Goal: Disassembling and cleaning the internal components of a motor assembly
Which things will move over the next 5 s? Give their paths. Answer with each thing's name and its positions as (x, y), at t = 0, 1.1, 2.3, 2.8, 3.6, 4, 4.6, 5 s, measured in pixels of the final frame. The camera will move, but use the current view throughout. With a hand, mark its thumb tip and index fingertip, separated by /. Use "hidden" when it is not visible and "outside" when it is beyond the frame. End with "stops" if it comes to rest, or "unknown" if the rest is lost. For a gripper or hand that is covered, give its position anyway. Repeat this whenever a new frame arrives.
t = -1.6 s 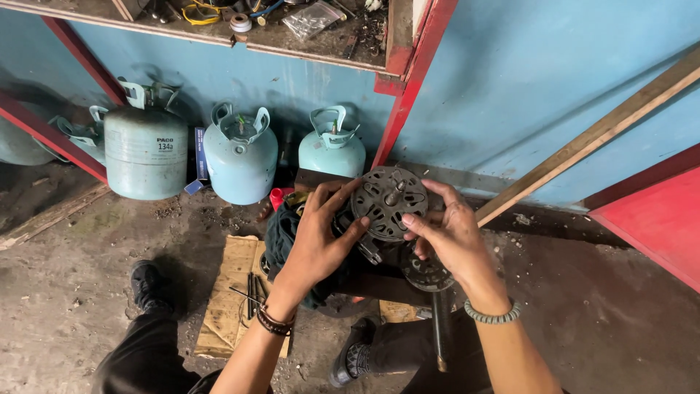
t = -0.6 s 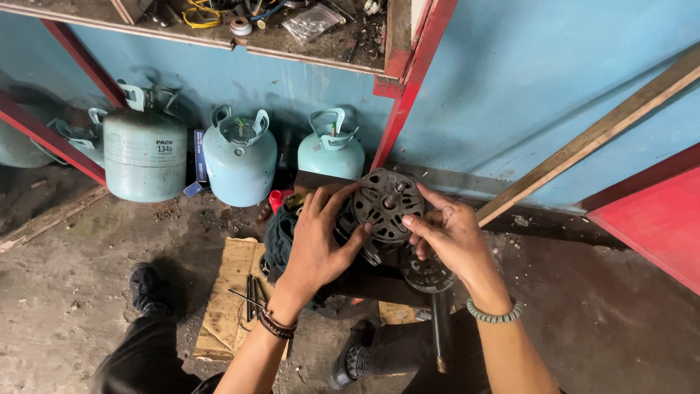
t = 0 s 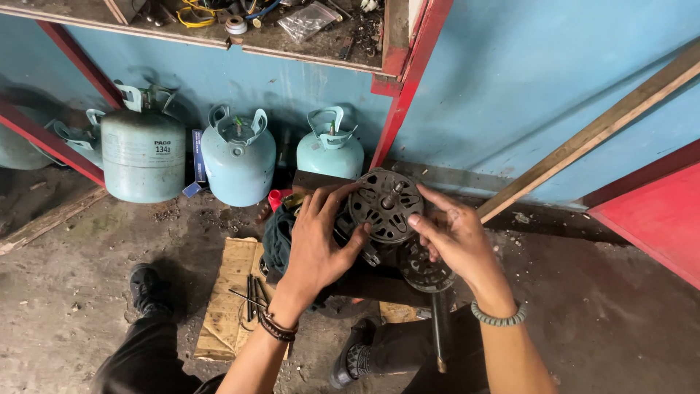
left hand: (370, 228)/(358, 183) (368, 230)/(355, 185) (361, 229)/(350, 204) (356, 245)/(350, 203) (352, 242)/(338, 186) (348, 245)/(347, 191) (330, 247)/(344, 205) (322, 213)/(324, 206)
right hand: (413, 221)/(422, 189) (416, 217)/(417, 189) (425, 223)/(421, 200) (418, 237)/(417, 206) (376, 265)/(407, 226) (363, 276)/(405, 209) (363, 260)/(406, 194) (365, 256)/(409, 194)

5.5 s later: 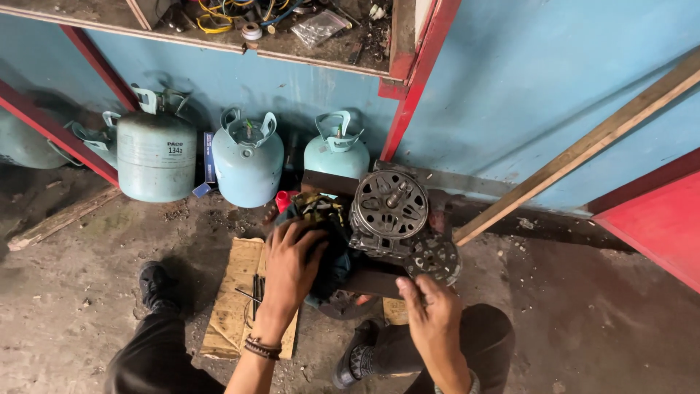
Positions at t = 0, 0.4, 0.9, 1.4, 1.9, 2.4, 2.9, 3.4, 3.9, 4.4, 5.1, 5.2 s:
dark teal cloth rag: (323, 250) (317, 251) (311, 257) (287, 276) (322, 268) (328, 276) (330, 272) (340, 273) (338, 281) (381, 286) (405, 277) (413, 273)
left hand: (324, 246)/(325, 232) (312, 253)/(292, 262) (270, 269)/(273, 271) (186, 307)/(212, 286) (311, 222)/(292, 223) (324, 251)/(319, 241) (317, 235)/(302, 228) (332, 276)/(324, 235) (336, 300)/(337, 297) (389, 316)/(382, 284) (405, 306)/(413, 276) (402, 296)/(404, 273)
right hand: (401, 283)/(410, 308) (347, 301)/(348, 276) (328, 294)/(336, 288) (319, 318)/(331, 308) (344, 289)/(352, 284) (353, 280)/(357, 285) (359, 313)/(358, 304) (380, 301)/(373, 288) (365, 309)/(362, 289) (434, 278)/(420, 276) (447, 224)/(454, 217) (438, 212)/(451, 199)

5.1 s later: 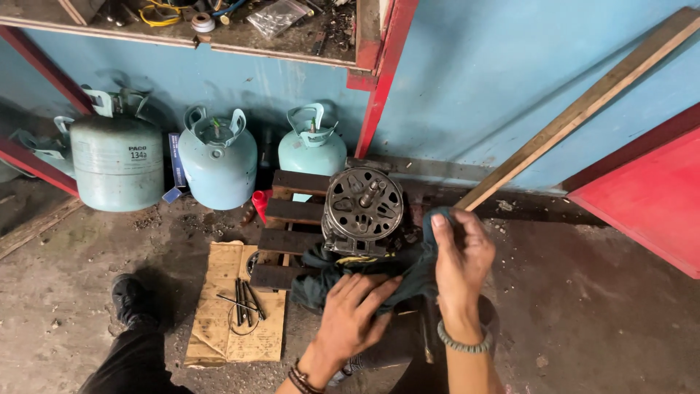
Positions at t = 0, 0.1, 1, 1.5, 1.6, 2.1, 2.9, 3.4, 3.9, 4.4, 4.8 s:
dark teal cloth rag: (388, 279) (396, 275) (389, 259) (387, 261) (386, 262) (380, 267) (378, 277) (388, 274) (380, 278) (383, 274) (380, 280)
left hand: (391, 308)/(397, 276) (387, 297)/(388, 274) (371, 281)/(359, 263) (370, 271)/(311, 235) (373, 267)/(303, 221) (376, 267)/(326, 202) (376, 265)/(335, 208) stops
right hand: (428, 221)/(436, 213) (419, 209)/(431, 194) (389, 174)/(386, 167) (388, 174)/(382, 163) (384, 172)/(380, 164) (379, 169)/(376, 163) (379, 172)/(384, 169) (401, 193)/(413, 186) (384, 171)/(384, 159) (400, 183)/(399, 178) (411, 209)/(413, 200)

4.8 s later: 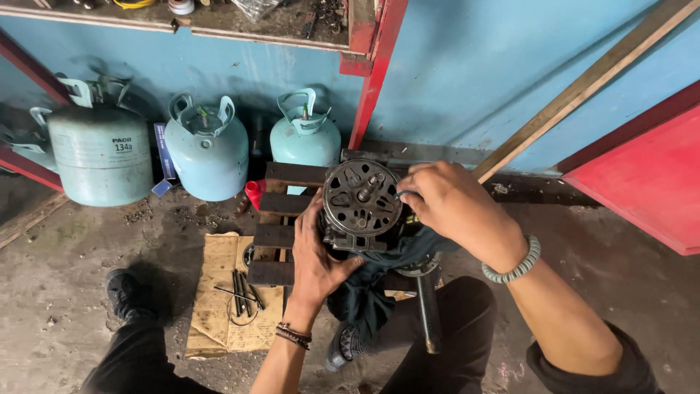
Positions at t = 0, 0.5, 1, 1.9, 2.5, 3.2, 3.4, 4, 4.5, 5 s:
metal motor housing with shaft: (358, 232) (358, 232) (358, 232) (351, 231) (332, 234) (323, 231) (350, 231) (354, 234) (357, 238) (357, 242)
dark teal cloth rag: (374, 276) (373, 275) (370, 278) (361, 293) (346, 314) (345, 306) (351, 296) (378, 273) (366, 281) (371, 277)
left hand: (369, 258)/(326, 199) (372, 260)/(325, 199) (372, 258)/(324, 199) (367, 258)/(324, 196) (353, 246)/(322, 197) (364, 260)/(321, 198) (361, 261)/(323, 195) (363, 262)/(321, 199) (374, 269)/(322, 201) (378, 269)/(325, 202)
right hand: (404, 201)/(407, 191) (416, 193)/(407, 184) (427, 206)/(410, 203) (371, 243)/(375, 246) (332, 230)/(336, 222) (318, 206)/(322, 203) (351, 217)/(351, 216) (411, 198)/(399, 190) (349, 164)/(342, 159) (326, 189)/(316, 189)

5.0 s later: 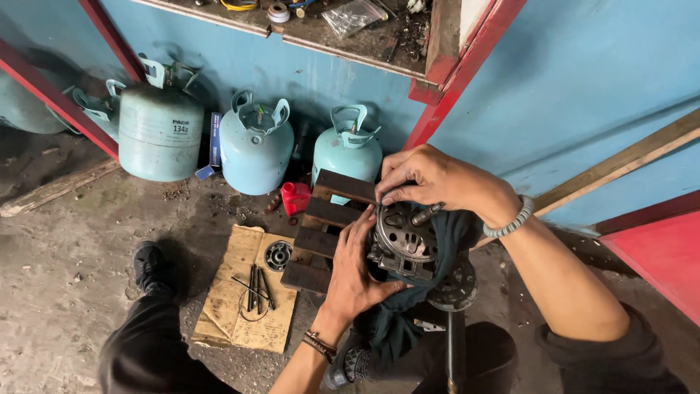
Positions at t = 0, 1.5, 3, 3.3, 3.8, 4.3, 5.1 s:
dark teal cloth rag: (413, 293) (324, 265) (320, 275) stops
left hand: (415, 287)/(377, 214) (316, 214)/(312, 189) (359, 192)/(382, 179) (370, 200)/(381, 182) (366, 200)/(388, 184) (353, 220)/(380, 199) (351, 207)/(382, 188)
right hand: (384, 201)/(374, 199) (341, 294)/(346, 273) (356, 285)/(358, 277) stops

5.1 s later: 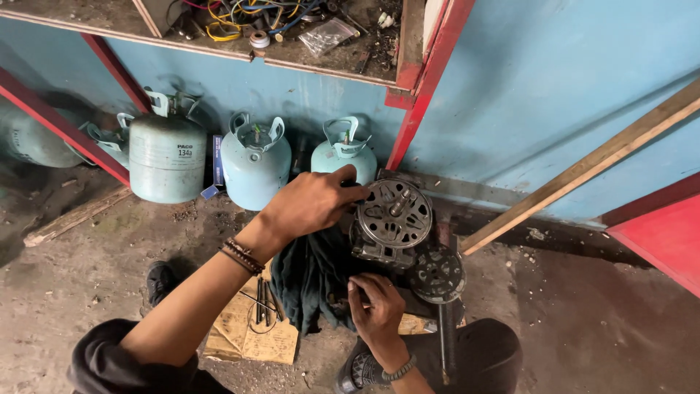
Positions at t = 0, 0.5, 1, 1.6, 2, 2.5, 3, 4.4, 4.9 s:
dark teal cloth rag: (311, 274) (309, 275) (311, 274) (311, 273) (309, 270) (311, 266) (312, 256) (313, 247) (313, 249)
left hand: (341, 208)/(369, 188) (335, 219)/(365, 206) (341, 209)/(364, 195) (350, 201)/(370, 183) (347, 201)/(366, 182) (356, 190)/(371, 179) (362, 180)/(369, 170) (368, 181)/(372, 163) (358, 185)/(358, 172)
right hand: (350, 284)/(351, 278) (349, 284)/(349, 278) (348, 283)/(348, 278) (382, 296)/(385, 289) (349, 251)/(432, 222) (358, 250)/(429, 223) (360, 253)/(429, 218) (359, 248)/(428, 215) (358, 248)/(425, 213)

